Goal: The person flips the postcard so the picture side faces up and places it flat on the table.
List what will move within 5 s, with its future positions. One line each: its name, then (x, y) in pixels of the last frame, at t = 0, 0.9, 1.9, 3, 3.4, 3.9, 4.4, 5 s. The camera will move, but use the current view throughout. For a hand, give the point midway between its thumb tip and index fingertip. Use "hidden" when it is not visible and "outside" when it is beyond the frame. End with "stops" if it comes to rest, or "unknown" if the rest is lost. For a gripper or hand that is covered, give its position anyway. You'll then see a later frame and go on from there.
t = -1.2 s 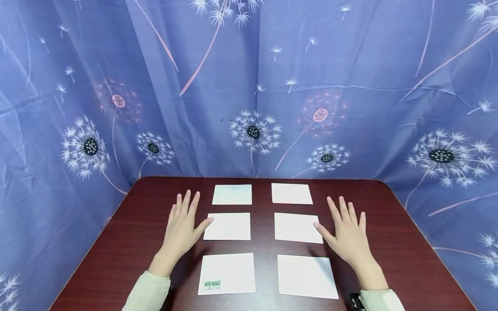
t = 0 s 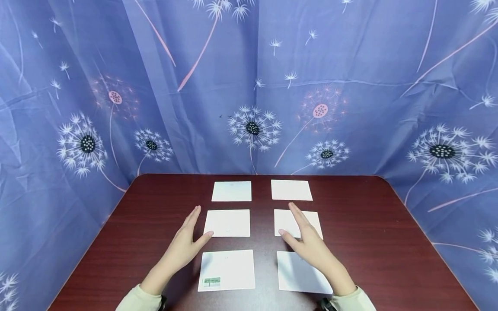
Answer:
postcard with green front and white back: (226, 270) (226, 270) (226, 270) (225, 268) (225, 268) (228, 265) (227, 260) (228, 254)
left hand: (209, 219) (208, 250) (210, 260) (206, 249) (204, 251) (204, 251) (204, 243) (204, 246)
right hand: (287, 216) (262, 244) (253, 260) (251, 258) (251, 257) (256, 251) (257, 248) (256, 246)

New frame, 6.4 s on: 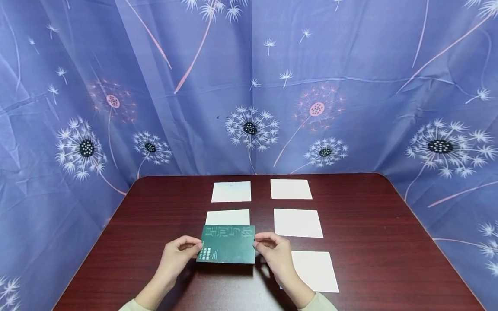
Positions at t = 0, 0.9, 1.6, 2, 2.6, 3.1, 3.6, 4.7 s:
postcard with green front and white back: (227, 244) (225, 257) (224, 265) stops
left hand: (204, 244) (205, 255) (206, 262) (206, 262) (204, 239) (207, 219) stops
right hand: (256, 241) (252, 256) (252, 265) (251, 267) (251, 242) (248, 221) (248, 221) (254, 220)

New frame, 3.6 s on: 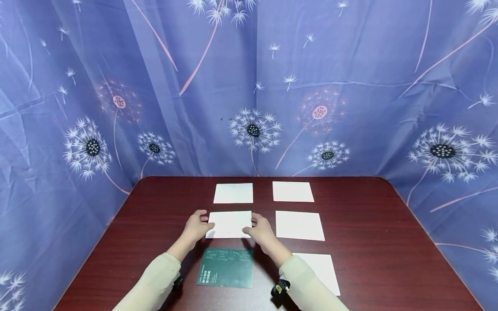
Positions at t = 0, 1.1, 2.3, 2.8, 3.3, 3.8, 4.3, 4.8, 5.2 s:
blue postcard with two large white characters: (230, 225) (231, 218) (229, 211) (228, 210) (227, 211) (227, 211) (230, 214) (229, 218) (229, 222)
left hand: (212, 218) (211, 218) (210, 210) (206, 208) (205, 207) (205, 207) (206, 209) (208, 214) (210, 221)
right hand: (250, 222) (257, 221) (255, 211) (254, 211) (254, 207) (254, 209) (254, 211) (254, 214) (253, 218)

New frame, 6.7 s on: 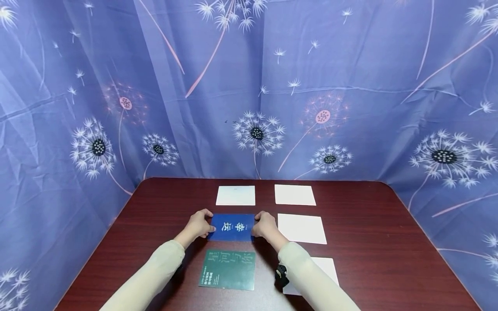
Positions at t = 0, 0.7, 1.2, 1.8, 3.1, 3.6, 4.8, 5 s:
left hand: (216, 224) (216, 198) (217, 186) (219, 189) (220, 191) (219, 191) (217, 186) (216, 184)
right hand: (257, 227) (259, 200) (256, 191) (253, 190) (256, 189) (257, 191) (257, 187) (259, 186)

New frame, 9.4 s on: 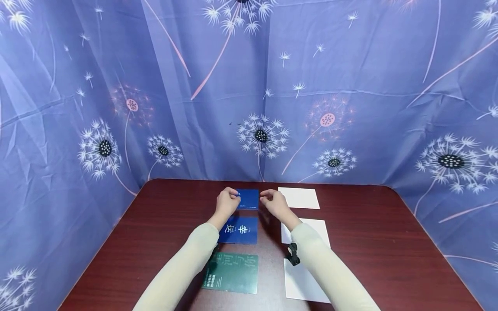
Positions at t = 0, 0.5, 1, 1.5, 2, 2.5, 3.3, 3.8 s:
postcard with plain white back: (303, 283) (303, 283) (303, 283) (303, 283) (303, 283) (303, 283) (310, 276) (311, 273)
left hand: (241, 196) (257, 206) (272, 224) (282, 243) (283, 260) (285, 266) (285, 263) (285, 262)
right hand: (264, 197) (277, 201) (293, 211) (320, 226) (339, 248) (342, 266) stops

